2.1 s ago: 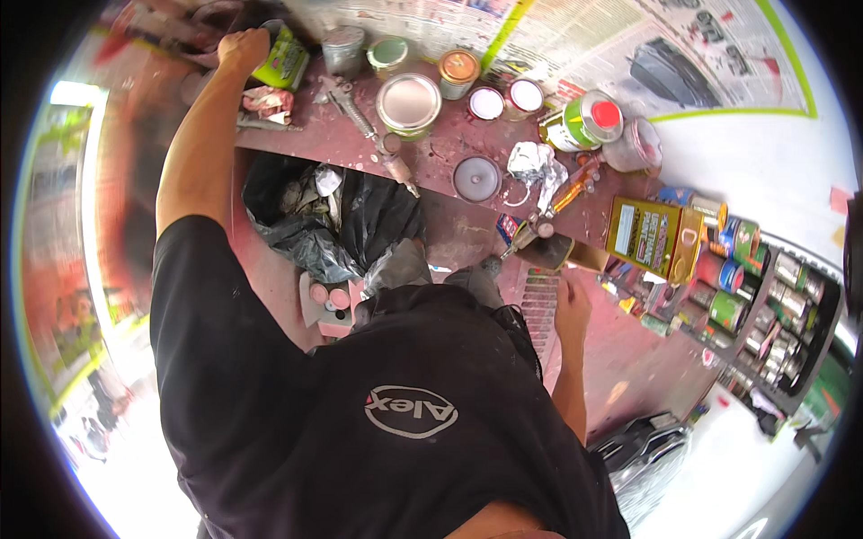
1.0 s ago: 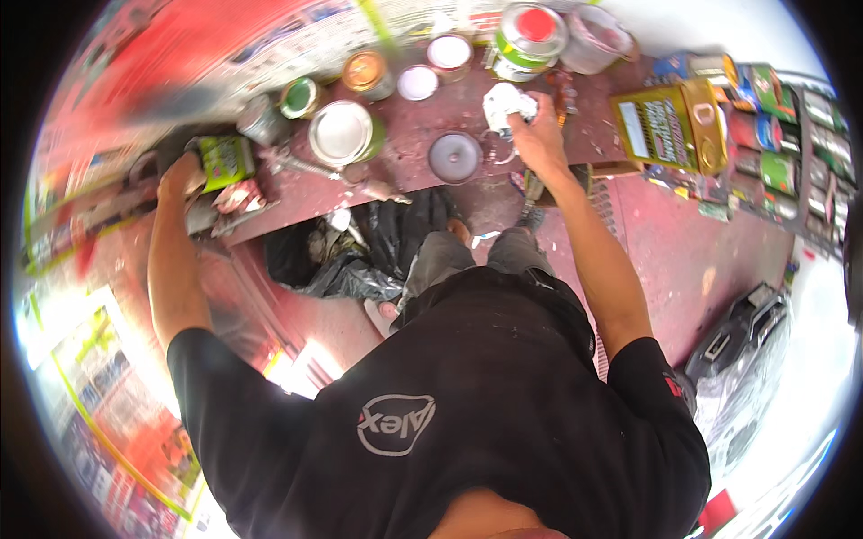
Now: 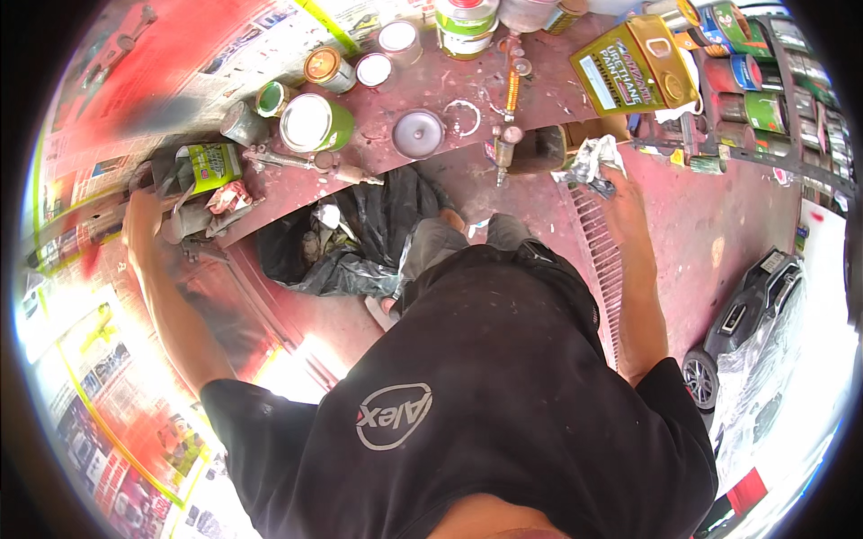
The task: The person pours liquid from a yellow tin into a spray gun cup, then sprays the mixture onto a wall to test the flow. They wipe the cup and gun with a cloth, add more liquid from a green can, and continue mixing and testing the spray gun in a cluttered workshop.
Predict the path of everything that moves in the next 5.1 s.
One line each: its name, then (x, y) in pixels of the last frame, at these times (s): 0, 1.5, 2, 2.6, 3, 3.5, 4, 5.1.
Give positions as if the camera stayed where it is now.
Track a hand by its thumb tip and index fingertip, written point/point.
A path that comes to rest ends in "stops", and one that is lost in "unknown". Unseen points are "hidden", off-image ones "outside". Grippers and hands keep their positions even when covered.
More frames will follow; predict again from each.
crumpled white rag: (591, 162) (703, 289) (697, 286) (687, 244) (706, 255) (690, 251) (678, 241) (533, 57)
flat metal mixing stick: hidden (724, 299) (697, 270) (702, 255) (671, 288) (705, 251) (664, 284) (337, 255)
left hand: (149, 197)/(145, 203) (696, 299)/(693, 302) (671, 285)/(663, 290) (669, 279)/(660, 283) (641, 309)/(630, 316) (674, 273)/(674, 259) (658, 293)/(650, 294) (344, 265)/(338, 259)
right hand: (604, 169)/(594, 157) (710, 288)/(695, 279) (712, 290)/(705, 280) (701, 242)/(689, 237) (722, 259)/(715, 250) (694, 250)/(682, 239) (693, 233)/(686, 223) (515, 60)/(530, 44)

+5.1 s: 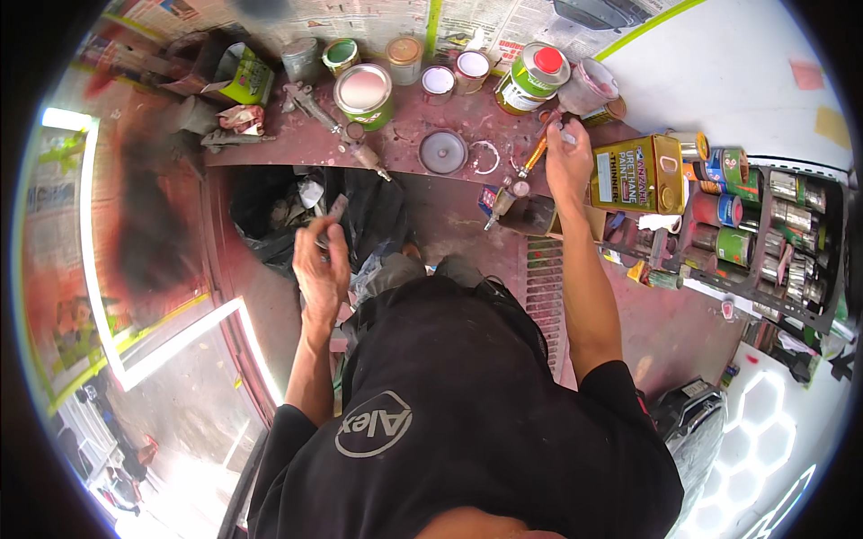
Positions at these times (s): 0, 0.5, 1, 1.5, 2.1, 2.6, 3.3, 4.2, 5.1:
flat metal mixing stick: (333, 216) (335, 199) (357, 183) (355, 140) (336, 188) (300, 174) (264, 198) (406, 136) (405, 141)
green-labelled metal can: (365, 98) (365, 98) (365, 98) (365, 98) (365, 98) (365, 98) (364, 91) (607, 228) (690, 260)
round metal can lid: (361, 89) (361, 89) (358, 89) (357, 92) (483, 111) (487, 122) stops
spray gun with translucent cup: (587, 90) (587, 90) (587, 90) (587, 90) (587, 90) (587, 90) (587, 90) (587, 90) (569, 192)
left hand: (334, 228)/(331, 220) (305, 120)/(314, 127) (344, 107)/(353, 118) (343, 104)/(342, 113) (288, 143)/(308, 154) (259, 172)/(282, 165) (271, 241)/(269, 224) (431, 169)/(409, 150) (510, 215)/(512, 196)
right hand: (556, 129)/(571, 122) (410, 123)/(423, 100) (363, 109)/(370, 64) (361, 112)/(361, 62) (505, 102)/(481, 95) (485, 120)/(503, 124) (342, 112)/(383, 75) (583, 237)/(646, 228) (661, 280)/(730, 250)

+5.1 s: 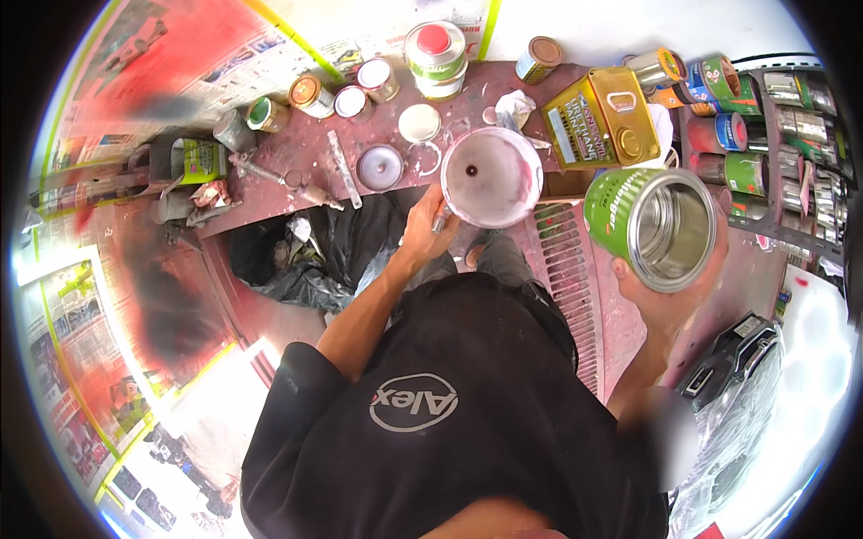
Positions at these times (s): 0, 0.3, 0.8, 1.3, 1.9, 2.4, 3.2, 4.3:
green-labelled metal can: (653, 225) (616, 227) (583, 264) (551, 285) (556, 295) (571, 293) (580, 298) (505, 119)
spray gun with translucent cup: (488, 179) (456, 233) (437, 258) (462, 269) (470, 268) (479, 264) (482, 264) (375, 263)
left hand: (458, 212)/(454, 192) (431, 248)/(430, 226) (414, 262)/(416, 243) (429, 265)/(430, 247) (437, 265)/(440, 247) (442, 262)/(447, 243) (446, 261)/(452, 242) (378, 280)/(380, 263)
right hand: (615, 261)/(710, 199) (579, 264)/(677, 195) (543, 291)/(636, 228) (536, 302)/(609, 264) (545, 303)/(608, 280) (554, 301)/(630, 279) (564, 305)/(648, 285) (476, 137)/(540, 103)

